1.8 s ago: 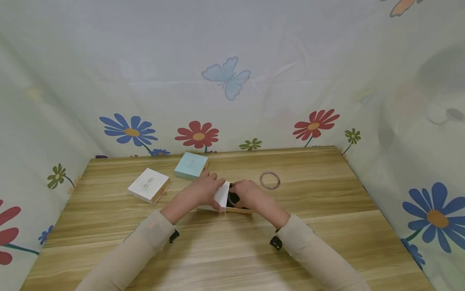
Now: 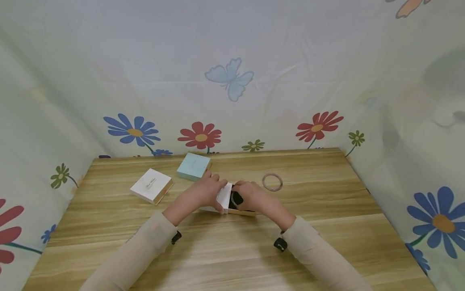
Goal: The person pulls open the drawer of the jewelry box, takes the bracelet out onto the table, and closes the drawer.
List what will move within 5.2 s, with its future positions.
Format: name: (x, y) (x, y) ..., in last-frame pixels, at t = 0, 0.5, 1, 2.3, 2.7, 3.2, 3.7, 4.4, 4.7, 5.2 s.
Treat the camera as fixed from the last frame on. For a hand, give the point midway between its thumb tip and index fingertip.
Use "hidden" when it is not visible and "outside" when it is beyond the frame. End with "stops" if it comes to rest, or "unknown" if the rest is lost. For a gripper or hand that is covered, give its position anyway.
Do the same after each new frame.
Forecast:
pale purple bangle bracelet: (240, 197) (238, 197) (240, 197) (251, 193) (256, 192) (259, 191) (265, 191) (268, 191) (271, 190) (275, 188)
right hand: (229, 198) (228, 198) (230, 197) (240, 193) (246, 192) (249, 191) (255, 190) (259, 189) (262, 189) (265, 189)

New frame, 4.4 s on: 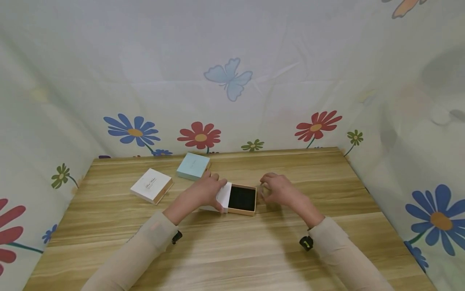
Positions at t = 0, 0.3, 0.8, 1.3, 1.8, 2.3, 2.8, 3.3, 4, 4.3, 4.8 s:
pale purple bangle bracelet: (267, 190) (271, 189) (275, 187) (278, 186) (283, 184) (287, 181) (290, 179) (291, 178) (288, 176) stops
right hand: (258, 189) (261, 189) (264, 188) (267, 187) (273, 184) (278, 182) (281, 179) (282, 177) (278, 175) (278, 175) (275, 179)

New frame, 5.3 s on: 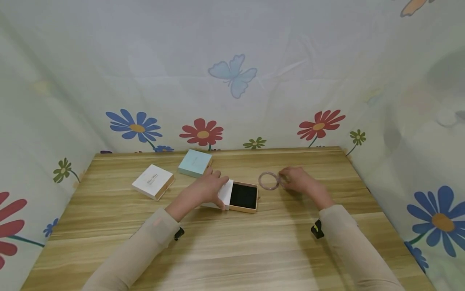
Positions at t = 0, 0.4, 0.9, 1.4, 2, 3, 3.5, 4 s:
right hand: (275, 178) (275, 179) (276, 179) (274, 178) (265, 184) (254, 200) stops

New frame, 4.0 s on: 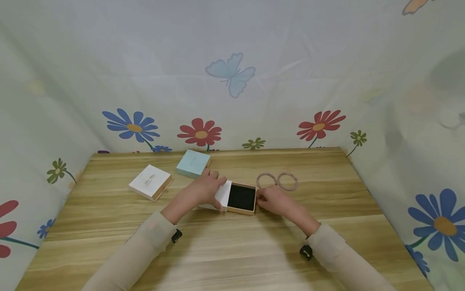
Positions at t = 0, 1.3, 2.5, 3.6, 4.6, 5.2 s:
right hand: (252, 199) (240, 196) (225, 195) (226, 197) (239, 191) (245, 192)

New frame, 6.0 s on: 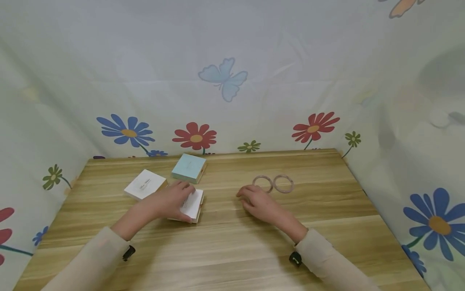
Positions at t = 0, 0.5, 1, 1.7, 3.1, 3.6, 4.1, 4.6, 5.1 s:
white jewelry box with drawer: (189, 205) (181, 202) (179, 201) (171, 198) (168, 202) stops
left hand: (192, 205) (187, 201) (182, 200) (176, 198) (191, 164) unknown
right hand: (235, 196) (231, 196) (232, 198) (233, 199) (227, 184) (219, 186) (216, 182) (211, 183) (211, 185)

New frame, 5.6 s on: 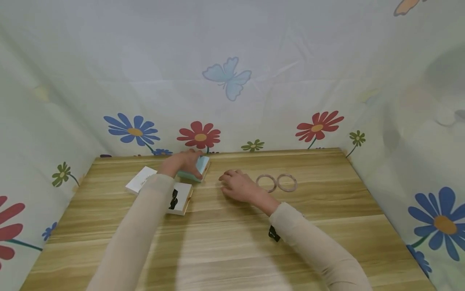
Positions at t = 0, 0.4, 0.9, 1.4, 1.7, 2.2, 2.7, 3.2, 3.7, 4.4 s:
light blue jewelry box: (195, 167) (195, 169) (199, 166) (208, 170) (215, 177) (219, 186) (212, 192) (215, 195) stops
left hand: (199, 165) (198, 166) (202, 164) (211, 170) (218, 177) (222, 187) (216, 192) (220, 194) (221, 193) (219, 198)
right hand: (216, 182) (219, 182) (223, 183) (230, 183) (234, 185) (235, 185) (234, 186) (234, 187) (233, 189) (229, 190)

